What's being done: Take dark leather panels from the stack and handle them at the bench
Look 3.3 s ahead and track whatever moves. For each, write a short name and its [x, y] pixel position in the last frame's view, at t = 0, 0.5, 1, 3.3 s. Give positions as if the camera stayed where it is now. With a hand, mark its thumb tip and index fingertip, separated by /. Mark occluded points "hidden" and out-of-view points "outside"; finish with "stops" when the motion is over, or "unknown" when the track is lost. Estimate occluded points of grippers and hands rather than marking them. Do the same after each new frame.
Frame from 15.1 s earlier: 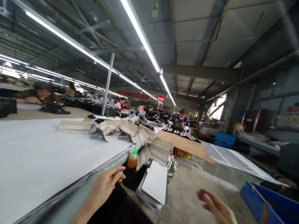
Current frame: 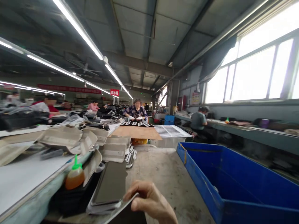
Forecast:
dark leather panel with white backing: [111, 182] [111, 182] [111, 182] [146, 176]
beige lining panel: [92, 166] [92, 166] [92, 166] [105, 185]

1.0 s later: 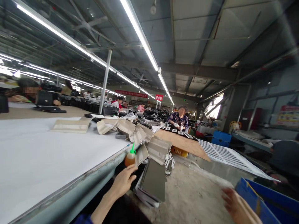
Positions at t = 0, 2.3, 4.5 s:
dark leather panel with white backing: [154, 179] [193, 195] [151, 206]
beige lining panel: [141, 154] [153, 178] [143, 180]
left hand: [136, 175]/[138, 169] [149, 210]/[160, 204] [129, 182]/[134, 182]
right hand: [218, 188]/[205, 185] [192, 203]/[189, 207] [167, 195]/[166, 198]

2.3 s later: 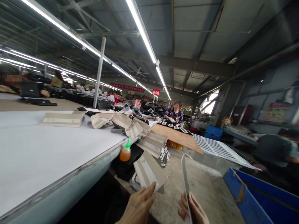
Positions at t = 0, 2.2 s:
dark leather panel with white backing: [186, 185] [147, 198]
beige lining panel: [149, 171] [139, 173]
left hand: [145, 201]/[156, 195] [125, 176]/[130, 175]
right hand: [186, 192]/[182, 196] [163, 187]/[161, 190]

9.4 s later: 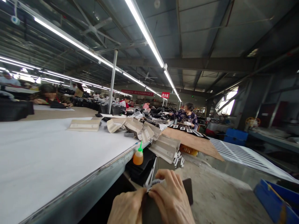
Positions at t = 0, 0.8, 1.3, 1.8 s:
dark leather panel with white backing: [152, 210] [145, 201] [168, 208] [161, 206]
beige lining panel: hidden [151, 173] [170, 180] [174, 178]
left hand: [138, 197]/[147, 197] [130, 188]/[135, 195] unknown
right hand: [154, 184]/[152, 193] [168, 180]/[168, 187] [176, 177]/[177, 185] [178, 181]/[178, 190]

